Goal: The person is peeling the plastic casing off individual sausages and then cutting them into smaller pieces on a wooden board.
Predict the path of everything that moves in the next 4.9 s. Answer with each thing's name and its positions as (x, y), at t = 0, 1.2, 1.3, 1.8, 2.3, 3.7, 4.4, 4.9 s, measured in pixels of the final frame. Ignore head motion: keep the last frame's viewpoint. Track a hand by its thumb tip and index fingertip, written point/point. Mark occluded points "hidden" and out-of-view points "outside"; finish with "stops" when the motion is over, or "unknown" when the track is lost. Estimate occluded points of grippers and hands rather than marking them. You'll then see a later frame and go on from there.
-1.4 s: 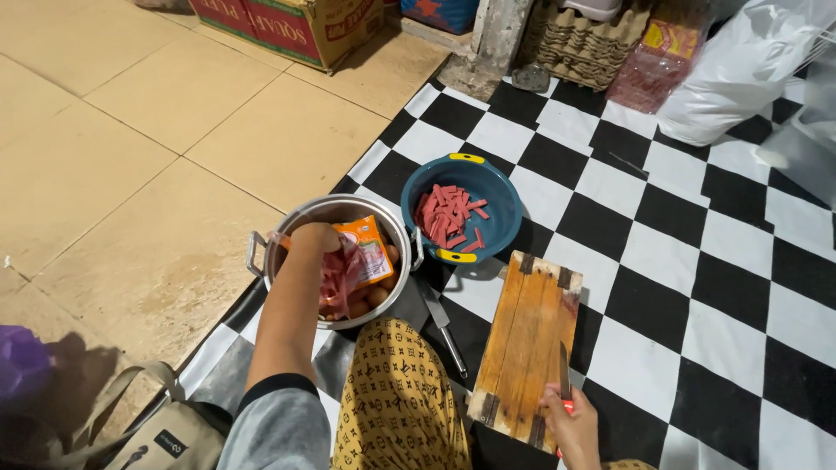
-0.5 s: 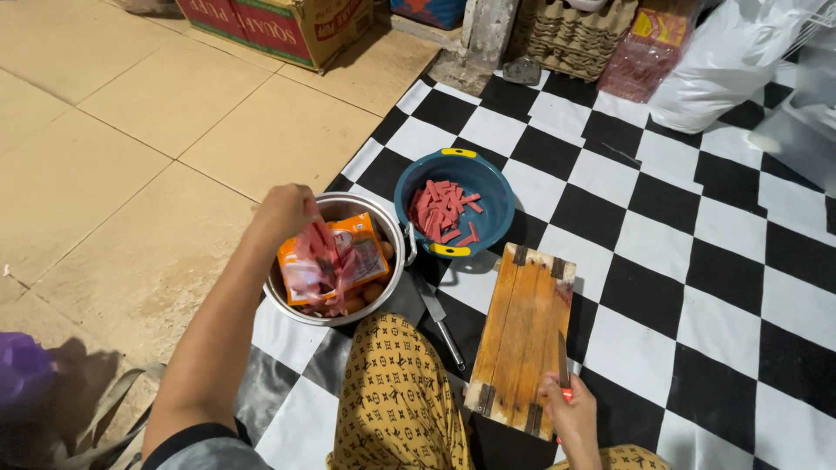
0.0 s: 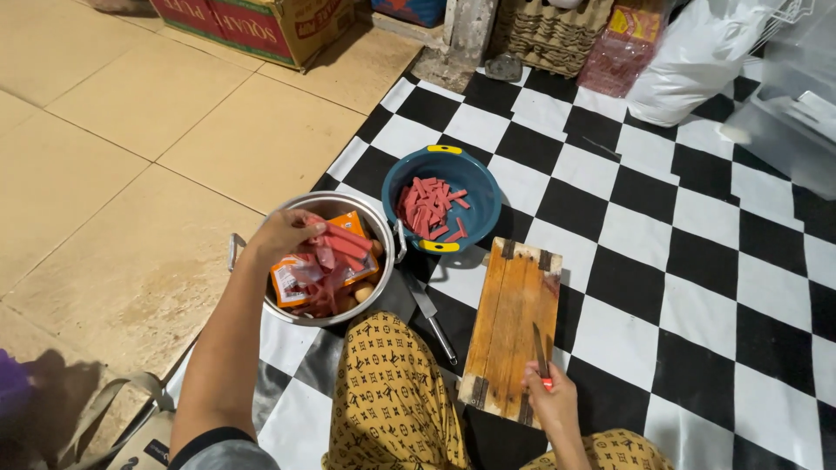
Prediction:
red-handled knife: (543, 369) (571, 375) (573, 378) (575, 378) (571, 378) (548, 382) (585, 456) (559, 457)
pink sausage: (336, 252) (508, 339) (509, 341) (501, 334) (501, 334) (483, 379) (493, 372) (496, 365)
pink sausage: (340, 247) (509, 326) stops
pink sausage: (345, 244) (519, 322) stops
pink sausage: (345, 234) (529, 313) stops
crumpled pile of pink plastic casings: (321, 278) (321, 278) (321, 278) (321, 278) (332, 285) (366, 298) stops
left hand: (321, 226)/(322, 228) (502, 301)/(501, 302) (503, 301)/(507, 300) (452, 253)/(467, 239) (327, 265)/(320, 239) (505, 352)/(508, 349) (521, 383)/(518, 369) (521, 377)/(517, 364)
right hand: (530, 374)/(526, 368) (557, 384)/(554, 382) (559, 385)/(557, 382) (560, 384)/(557, 380) (556, 383)/(553, 379) (544, 384)/(541, 367) (531, 398)/(527, 368) (552, 383)/(546, 361)

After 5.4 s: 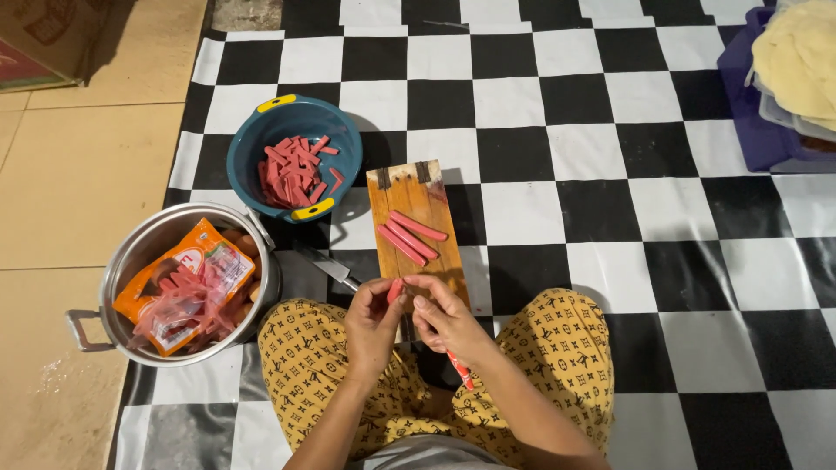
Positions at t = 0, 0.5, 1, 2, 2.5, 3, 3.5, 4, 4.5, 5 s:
red-handled knife: (451, 355) (450, 358) (447, 362) (459, 351) (465, 356) (470, 360) (454, 358) (491, 330) (493, 330) (477, 322)
pink sausage: (393, 294) (394, 293) (394, 284) (403, 302) (400, 304) (397, 306) (384, 292) (356, 243) (410, 200) (406, 201)
left hand: (408, 297)/(398, 285) (407, 296)/(394, 282) (396, 282)/(397, 277) (394, 297)/(401, 295) (391, 296)/(394, 296) (391, 295)/(393, 290) (397, 300)/(394, 273) (321, 228)/(321, 222) (405, 201)/(392, 182) (403, 250)/(402, 249)
right hand: (420, 296)/(406, 278) (423, 295)/(410, 281) (418, 294)/(411, 286) (426, 296)/(413, 284) (429, 306)/(412, 289) (426, 312)/(412, 297) (415, 305)/(404, 295) (463, 274)/(456, 265) (451, 290)/(440, 283) (446, 300)/(445, 294)

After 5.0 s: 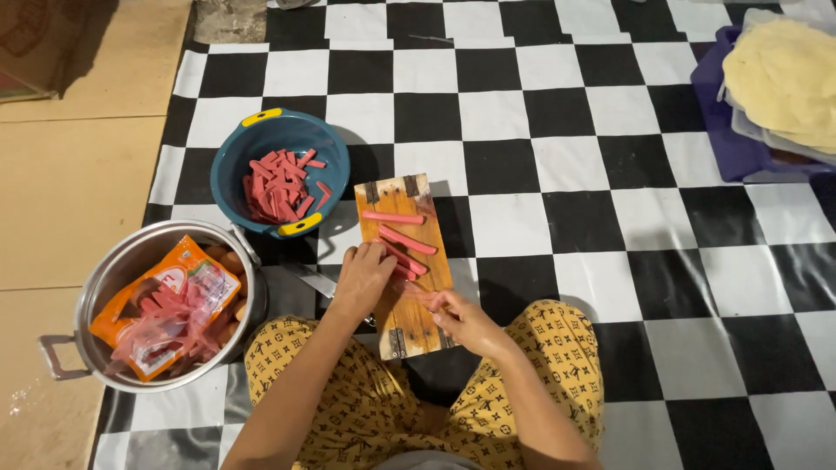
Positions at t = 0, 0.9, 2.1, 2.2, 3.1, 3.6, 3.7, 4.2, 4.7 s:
red-handled knife: (468, 337) hidden (452, 363) (451, 363) (463, 366) (461, 365) stops
pink sausage: (398, 269) (398, 299) (401, 301) (400, 300) (401, 299) (407, 310) (406, 306) (347, 281) (382, 295)
thin pink plastic sausage casings: (413, 291) (411, 284) (406, 282) (405, 282) (406, 283) (404, 284) (405, 284) (408, 287) (398, 282)
left hand: (392, 266)/(392, 264) (403, 308)/(401, 289) (408, 306)/(402, 290) (409, 305)/(403, 289) (389, 297)/(402, 303) (397, 306)/(412, 308) (394, 302)/(410, 305) (316, 269)/(321, 263) (361, 281)/(366, 277)
right hand: (437, 316)/(435, 310) (423, 313)/(411, 286) (428, 301)/(418, 286) (427, 301)/(416, 287) (431, 306)/(417, 285) (429, 306)/(416, 294) (429, 306)/(417, 295) (440, 302)/(433, 290) (419, 308)/(411, 284)

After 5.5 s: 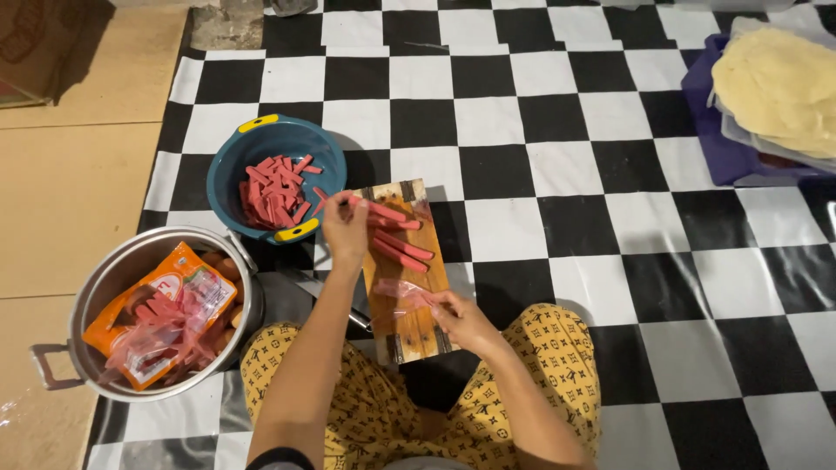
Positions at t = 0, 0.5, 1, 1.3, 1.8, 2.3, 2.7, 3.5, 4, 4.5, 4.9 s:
red-handled knife: hidden hidden hidden hidden (485, 354) (450, 372) (448, 371) (454, 373) (450, 370) (463, 377) (482, 360)
pink sausage: (400, 256) (405, 261) (395, 254) (390, 296) (400, 317) (393, 303) (390, 301) (394, 304) (401, 318) (383, 303) (327, 272)
thin pink plastic sausage casings: (401, 292) (418, 296) (414, 295) (408, 288) (398, 290) (398, 287) (398, 288) (397, 290) (399, 290) (398, 292) (405, 296)
left hand: (367, 203)/(352, 193) (413, 265)/(416, 258) (399, 263)/(392, 250) (401, 304)/(397, 294) (401, 322)/(405, 314) (399, 312)/(398, 296) (395, 303)/(398, 288) (382, 302)/(391, 308) (394, 309)/(403, 313) (389, 306)/(390, 292) (282, 270)/(283, 266)
right hand: (433, 308)/(427, 300) (437, 304)/(432, 296) (437, 300)/(441, 297) (415, 315)/(403, 292) (417, 308)/(409, 279) (418, 312)/(407, 292) (421, 308)/(409, 293) (420, 315)/(406, 296) (418, 313)/(407, 299) (418, 308)/(411, 298) (443, 301)/(437, 289)

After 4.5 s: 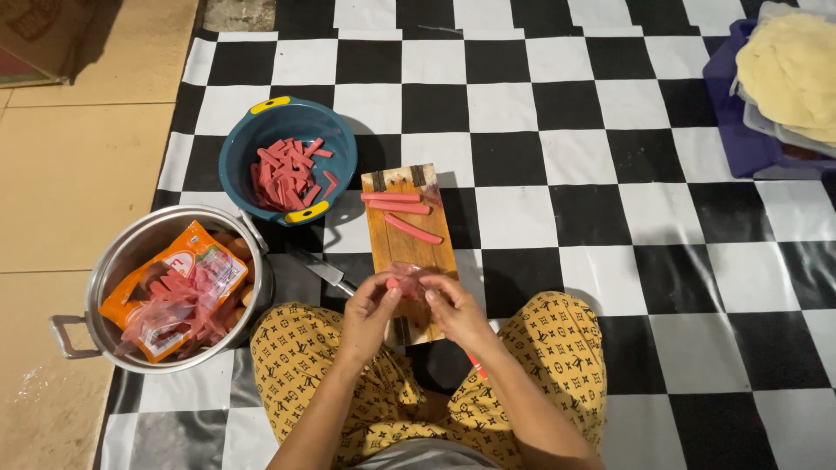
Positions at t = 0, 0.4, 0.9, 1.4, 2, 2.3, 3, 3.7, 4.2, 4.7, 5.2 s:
red-handled knife: (473, 360) (491, 344) (466, 346) (484, 339) hidden hidden hidden (495, 342) (455, 358) stops
pink sausage: (395, 285) (339, 253) (401, 268) (331, 215) (390, 183) stops
pink sausage: (413, 230) (413, 230) (413, 230) (413, 230) (413, 230) (421, 229) (399, 272) (409, 300) (398, 287) stops
thin pink plastic sausage casings: (409, 275) (416, 280) (429, 281) (417, 276) (420, 272) (429, 277) (417, 266) stops
left hand: (401, 288)/(401, 274) (294, 250)/(295, 247) (365, 260)/(367, 252) (324, 206)/(302, 203) (386, 181)/(381, 176) (426, 245)/(434, 231) (400, 278)/(403, 269) (410, 305)/(410, 293) (408, 295)/(402, 282) (407, 292)/(404, 277) (388, 282)/(399, 282)
right hand: (429, 292)/(422, 281) (454, 285)/(448, 273) (445, 281)/(435, 270) (451, 285)/(443, 276) (448, 287)/(451, 273) (452, 287)/(448, 280) (436, 292)/(429, 267) (438, 293)/(400, 254) (423, 299)/(412, 279) (428, 293)/(416, 281) (423, 304)/(411, 287)

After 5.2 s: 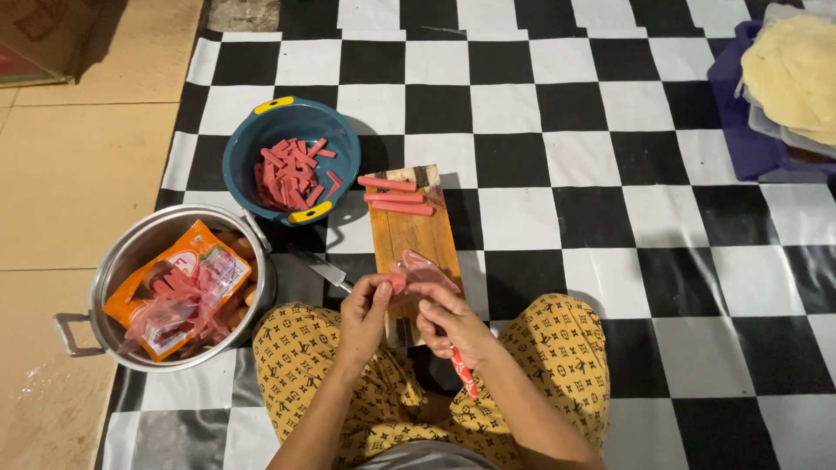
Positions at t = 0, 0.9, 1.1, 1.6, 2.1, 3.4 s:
red-handled knife: (457, 358) (467, 358) (464, 356) (454, 366) (453, 361) (483, 348)
pink sausage: (396, 283) (407, 297) (405, 296) (393, 303) (392, 281) (400, 186)
left hand: (389, 282)/(400, 281) (397, 292)/(409, 291) (393, 287)/(403, 282) (378, 284)/(388, 274) (401, 302)/(403, 287) (397, 186)/(384, 180)
right hand: (424, 303)/(413, 286) (426, 297)/(413, 281) (429, 296)/(420, 277) (427, 299)/(411, 281) (425, 298)/(416, 284) (456, 291)/(452, 281)

